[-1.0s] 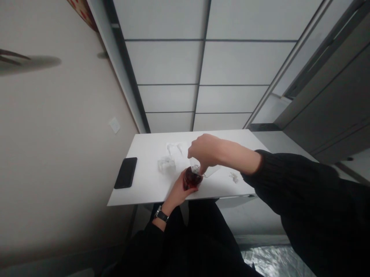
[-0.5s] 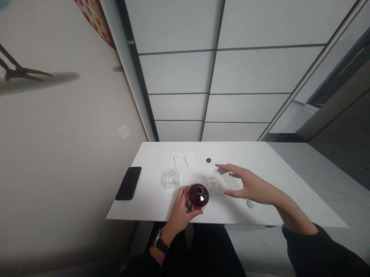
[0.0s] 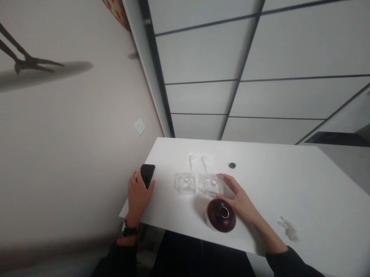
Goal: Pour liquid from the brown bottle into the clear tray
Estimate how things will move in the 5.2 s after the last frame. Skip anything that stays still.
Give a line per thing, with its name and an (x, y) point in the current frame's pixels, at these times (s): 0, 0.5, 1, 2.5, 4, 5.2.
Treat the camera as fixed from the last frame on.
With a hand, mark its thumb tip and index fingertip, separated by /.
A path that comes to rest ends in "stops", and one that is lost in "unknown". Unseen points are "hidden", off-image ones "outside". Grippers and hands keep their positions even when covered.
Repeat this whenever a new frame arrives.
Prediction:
brown bottle: (220, 215) (220, 215) (220, 215) (220, 215) (220, 215) (246, 218)
left hand: (153, 179)/(142, 170) (150, 176)/(138, 167) (136, 190)/(138, 187) (132, 192)/(136, 185) (148, 196)/(137, 182) (225, 227)/(224, 203)
right hand: (217, 194)/(219, 176) (212, 196)/(213, 175) (217, 198)/(217, 174) (224, 198)/(216, 177) (292, 232)/(291, 226) (232, 222)/(243, 198)

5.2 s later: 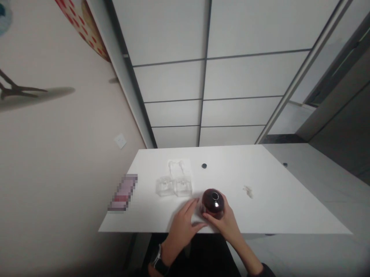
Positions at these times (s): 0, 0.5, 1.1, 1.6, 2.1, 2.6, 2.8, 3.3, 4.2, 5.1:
brown bottle: (212, 204) (216, 204) (216, 207) (209, 203) (208, 201) (207, 201) (207, 200) (208, 200) (209, 198) (210, 196)
clear square container: (165, 187) (166, 187) (189, 209) (193, 208) stops
left hand: (200, 218)/(197, 197) (166, 196)/(160, 176) (189, 220)/(184, 196) (191, 222)/(185, 196) stops
right hand: (203, 211)/(212, 190) (208, 210)/(216, 194) (213, 217)/(218, 197) (214, 208)/(208, 191) (214, 206)/(205, 191) (214, 205)/(203, 191) (214, 204)/(203, 190) (213, 204)/(205, 192) (215, 201)/(206, 190) (215, 200)/(206, 188)

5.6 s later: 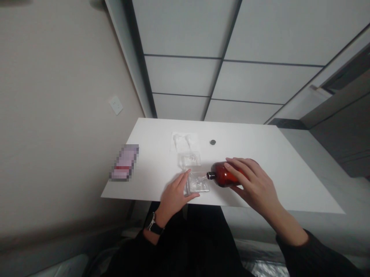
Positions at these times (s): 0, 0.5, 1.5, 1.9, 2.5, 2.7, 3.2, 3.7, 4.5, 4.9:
brown bottle: (230, 174) (230, 173) (233, 172) (234, 172) (235, 171) (234, 170) (236, 169) (236, 170) (227, 175) (222, 176)
right hand: (229, 177)/(223, 163) (230, 175)/(223, 162) (232, 175)/(224, 162) (232, 174)/(225, 163) (234, 173)/(226, 161) (233, 173)/(226, 160) (235, 172)/(226, 159) (235, 172)/(227, 158) (228, 177)/(218, 166) (216, 182)/(222, 165)

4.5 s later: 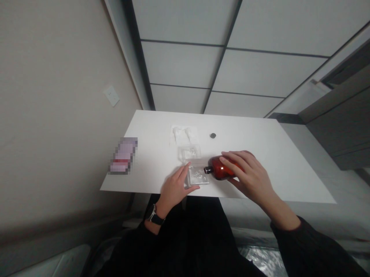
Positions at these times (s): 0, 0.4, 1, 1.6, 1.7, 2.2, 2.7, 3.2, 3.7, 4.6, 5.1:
brown bottle: (227, 167) (222, 168) (228, 167) (226, 168) (227, 168) (229, 169) (229, 161) (227, 160) (229, 160) (232, 157) (235, 156)
clear square container: (198, 174) (197, 173) (175, 174) (170, 154) (172, 153) (181, 155) (187, 166) stops
clear square container: (189, 152) (189, 152) (189, 152) (189, 152) (189, 152) (192, 156) (203, 167) stops
left hand: (198, 187)/(191, 162) (197, 185)/(190, 162) (173, 183)/(167, 160) (170, 161)/(166, 140) (172, 161)/(168, 139) (186, 162)/(189, 139) (194, 176)/(193, 145) stops
right hand: (227, 169)/(218, 159) (215, 175)/(222, 157) (218, 172)/(232, 159) (218, 173)/(231, 161) (218, 173)/(231, 161) (220, 172)/(233, 160) (227, 164)/(232, 149) (227, 164)/(224, 150) (228, 163)/(223, 150) (231, 160)/(221, 150) (233, 159)/(223, 148)

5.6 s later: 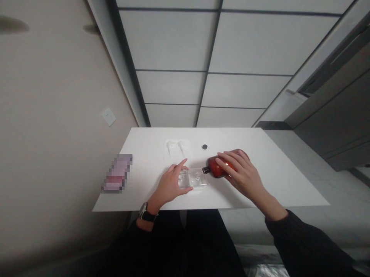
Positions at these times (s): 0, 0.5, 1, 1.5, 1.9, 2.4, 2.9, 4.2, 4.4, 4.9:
brown bottle: (227, 164) (228, 162) (229, 162) (230, 161) (231, 160) (232, 159) (232, 159) (231, 158) stops

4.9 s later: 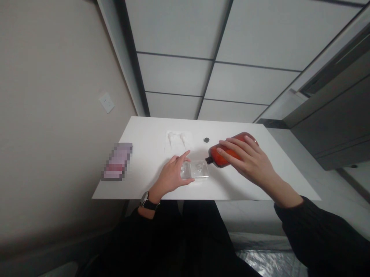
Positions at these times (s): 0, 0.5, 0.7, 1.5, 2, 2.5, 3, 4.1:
brown bottle: (234, 151) (232, 151) (231, 151) (228, 151) (227, 151) (226, 151) (227, 160) (217, 148)
clear square container: (185, 170) (185, 170) (185, 170) (185, 170) (184, 170) (185, 171) (186, 170) (171, 170)
left hand: (191, 179)/(191, 151) (191, 179)/(191, 151) (192, 180)/(191, 151) (192, 180)/(191, 152) (191, 172)/(190, 150) (188, 170)/(190, 150) (193, 182)/(191, 151) (176, 178)/(178, 156)
right hand: (232, 155)/(216, 150) (233, 155)/(214, 152) (233, 155)/(214, 153) (231, 156)/(212, 154) (230, 156)/(209, 155) (228, 156)/(209, 155) (223, 164)/(226, 149) (248, 167)/(245, 164)

